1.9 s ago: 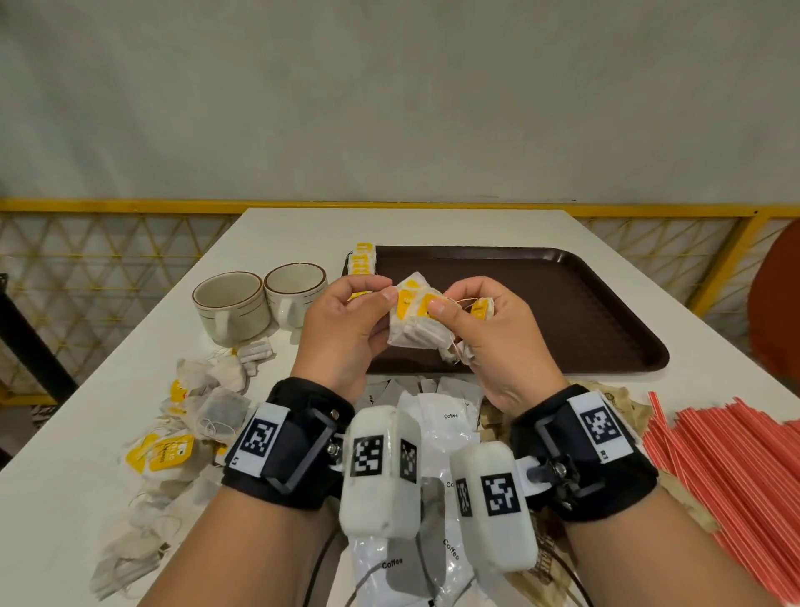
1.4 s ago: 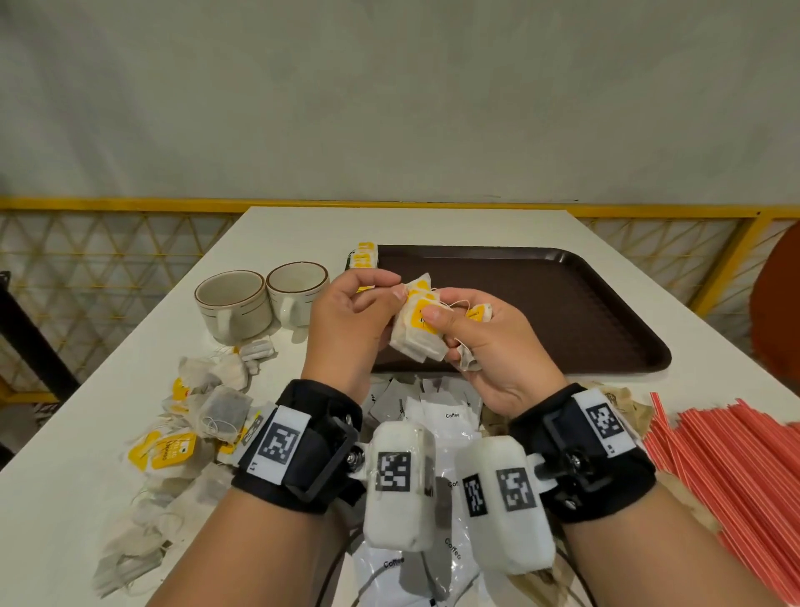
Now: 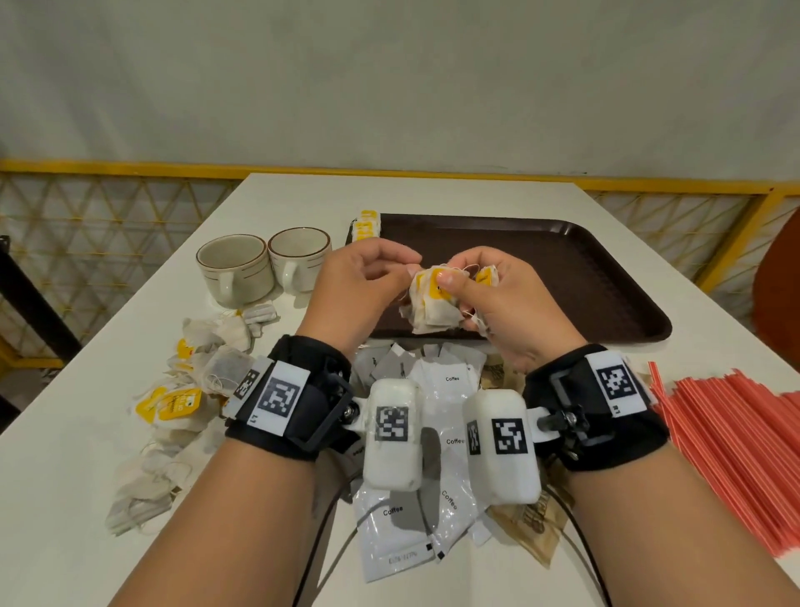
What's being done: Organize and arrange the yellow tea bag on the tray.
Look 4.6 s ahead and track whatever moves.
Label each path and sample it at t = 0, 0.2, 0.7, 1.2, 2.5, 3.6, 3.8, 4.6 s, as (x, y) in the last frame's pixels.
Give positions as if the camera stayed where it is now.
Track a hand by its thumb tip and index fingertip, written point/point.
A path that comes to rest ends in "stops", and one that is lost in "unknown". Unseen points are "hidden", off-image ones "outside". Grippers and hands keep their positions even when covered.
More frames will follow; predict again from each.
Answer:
bunch of yellow-tagged tea bags: (435, 299) (443, 286) (459, 298) (435, 284) (398, 276) (391, 268) (391, 261) (413, 272)
white tea bag with yellow tag: hidden hidden hidden hidden (453, 260) (465, 258) (437, 260) (435, 281)
white tea bag with yellow tag: (485, 279) (500, 269) hidden hidden (473, 310) stops
left hand: (415, 269)/(421, 258) (420, 260)/(426, 255) (469, 290)/(461, 308) (438, 281)/(437, 289) (394, 247)/(394, 282) (388, 238)/(399, 267) (380, 242)/(404, 255) (402, 228)/(419, 275)
right hand: (435, 275)/(438, 271) (447, 266)/(455, 259) (483, 251)/(458, 242) (461, 260)/(446, 250) (462, 255)/(470, 255) (475, 242)/(475, 228) (453, 259)/(449, 235) (451, 267)/(442, 252)

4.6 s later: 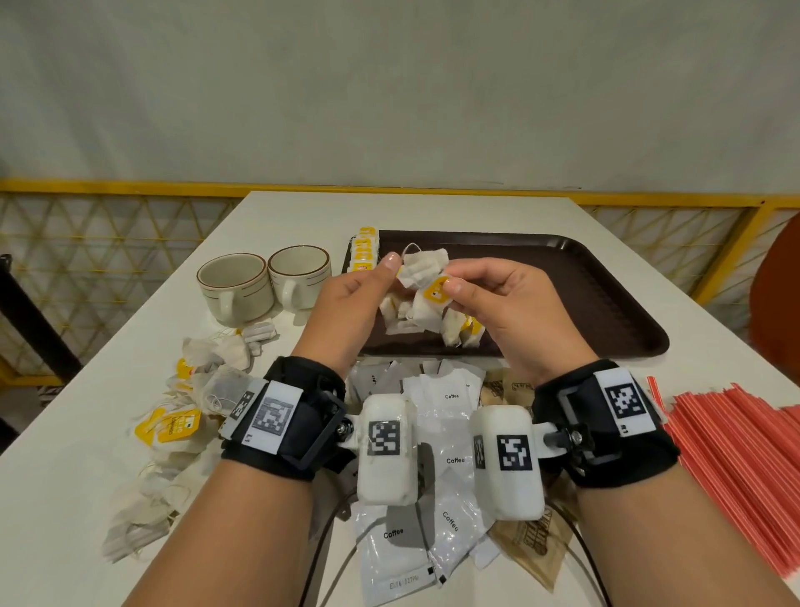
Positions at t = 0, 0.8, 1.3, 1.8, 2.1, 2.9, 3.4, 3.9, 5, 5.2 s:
bunch of yellow-tagged tea bags: (411, 290) (423, 300) (423, 319) (419, 310) (434, 311) (440, 318) (431, 315) (397, 302) (395, 305) (382, 298)
white tea bag with yellow tag: (432, 299) (443, 304) (433, 320) (434, 323) hidden hidden hidden hidden hidden hidden
white tea bag with yellow tag: (470, 329) (470, 329) (470, 329) (470, 329) (470, 329) (470, 329) (470, 329) (470, 329) (462, 312) (456, 295)
left hand: (399, 248)/(417, 293) (421, 282)/(432, 288) (426, 306)/(436, 303) (404, 291)/(395, 269) (409, 299)/(413, 290) (412, 314)/(440, 318) (411, 300)/(410, 277) (390, 281)/(374, 259) (388, 284)/(374, 266) (377, 278)/(360, 262)
right hand: (448, 285)/(439, 271) (452, 289)/(441, 259) (433, 302)/(424, 281) (433, 297)/(432, 283) (445, 291)/(447, 277) (450, 293)/(451, 281) (436, 306)/(440, 279) (469, 265)/(468, 253) (473, 296)/(461, 297) (455, 276)/(444, 284)

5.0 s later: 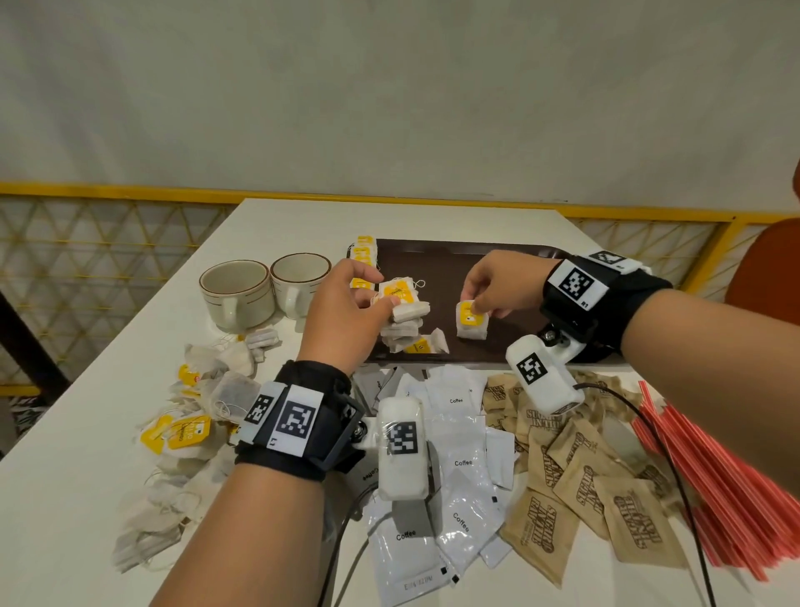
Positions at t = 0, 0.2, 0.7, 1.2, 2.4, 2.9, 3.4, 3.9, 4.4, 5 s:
bunch of yellow-tagged tea bags: (401, 312) (388, 305) (373, 297) (359, 295) (365, 292) (363, 312) (367, 319) stops
white tea bag with yellow tag: (471, 319) (467, 302) hidden hidden hidden hidden hidden hidden hidden hidden
left hand: (395, 292)/(381, 274) (383, 286)/(368, 270) (366, 280)/(348, 265) (347, 277)/(330, 262) (361, 277)/(351, 268) (357, 301)/(361, 287) (355, 291)/(355, 287) (335, 308)/(339, 308) (351, 284)/(352, 295) (347, 304)/(354, 297)
right hand: (474, 303)/(462, 305) (458, 285)/(446, 292) (419, 343)/(400, 332) (419, 346)/(409, 334) (371, 249)/(372, 261) (374, 308)/(374, 296) (373, 311)/(367, 293) (376, 325)/(368, 308) (378, 316)/(365, 293) (379, 313)/(379, 297)

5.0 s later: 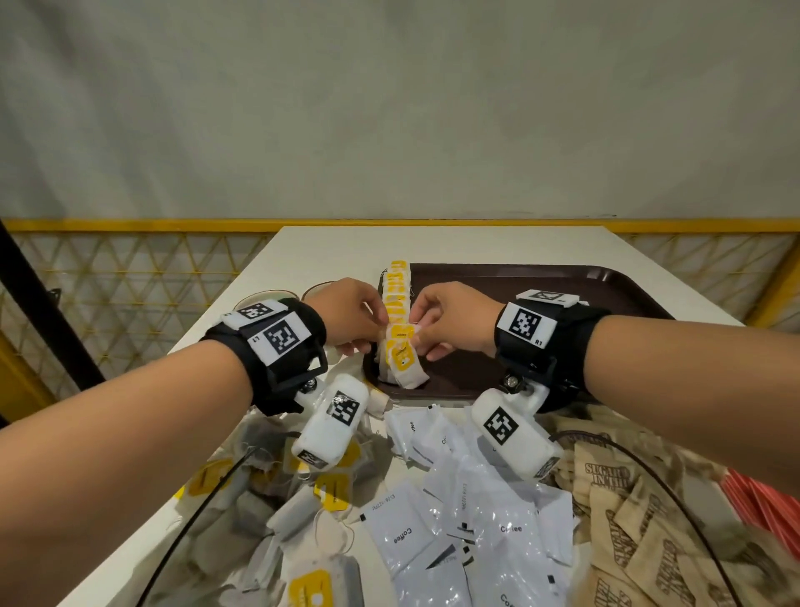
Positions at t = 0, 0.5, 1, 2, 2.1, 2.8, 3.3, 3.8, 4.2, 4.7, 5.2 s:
left hand: (379, 335)/(385, 329) (387, 332)/(383, 335) (387, 338)/(385, 337) (399, 337)/(402, 323) (400, 336)/(402, 322) (385, 344)/(386, 342) (376, 310)/(380, 320) (377, 359)/(384, 334) (379, 335)/(390, 322) (378, 313)/(388, 319) (370, 305)/(386, 306)
right hand: (413, 346)/(412, 328) (411, 330)/(397, 316) (415, 336)/(391, 319) (411, 373)/(409, 346) (406, 372)/(406, 347) (418, 378)/(419, 357) (416, 370)/(423, 354) (408, 378)/(406, 374) (437, 340)/(420, 341) (429, 331)/(410, 328) (423, 325)/(410, 320)

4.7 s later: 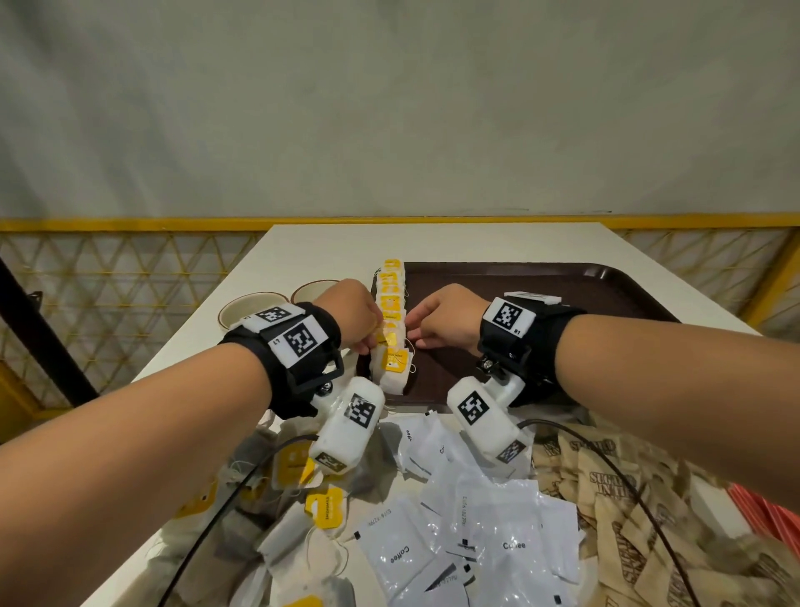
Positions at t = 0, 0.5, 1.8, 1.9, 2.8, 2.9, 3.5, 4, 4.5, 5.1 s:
left hand: (372, 316)/(382, 321) (363, 307)/(380, 308) (381, 304)/(373, 299) (384, 306)/(378, 299) (396, 292)/(374, 294) (395, 300)/(377, 294) (396, 296)/(381, 298) (389, 309)/(387, 305) (387, 309)/(383, 302) (385, 303)/(379, 295)
right hand: (425, 333)/(405, 331) (418, 327)/(404, 321) (408, 322)/(404, 311) (409, 315)/(406, 309) (400, 327)/(402, 312) (400, 328)/(402, 313) (401, 329)/(404, 313) (412, 322)/(403, 316) (399, 321)/(397, 317) (413, 319)/(409, 315)

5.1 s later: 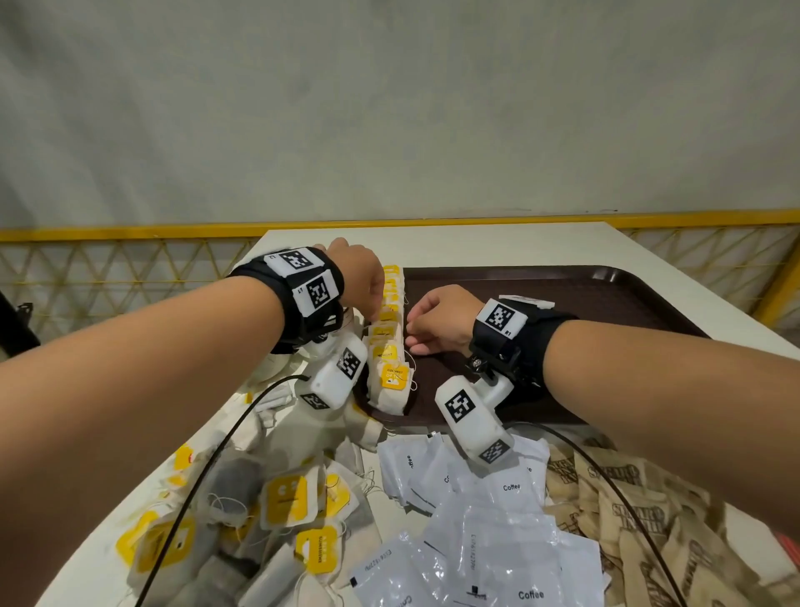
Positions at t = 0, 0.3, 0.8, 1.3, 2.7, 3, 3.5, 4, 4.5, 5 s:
left hand: (383, 313)/(376, 305) (392, 326)/(378, 314) (388, 318)/(382, 314) (384, 312)/(380, 315) (386, 330)/(385, 333) (380, 335)/(385, 334) (381, 342)/(390, 346) (379, 354)/(384, 360) (375, 342)/(383, 338) (379, 313)/(379, 313)
right hand: (413, 329)/(409, 326) (404, 335)/(402, 334) (400, 332)/(404, 333) (395, 358)/(397, 338) (400, 364)/(402, 343) (400, 364)/(403, 345) (400, 356)/(403, 338) (400, 364)/(394, 329) (415, 358)/(404, 354) (402, 362)/(410, 348)

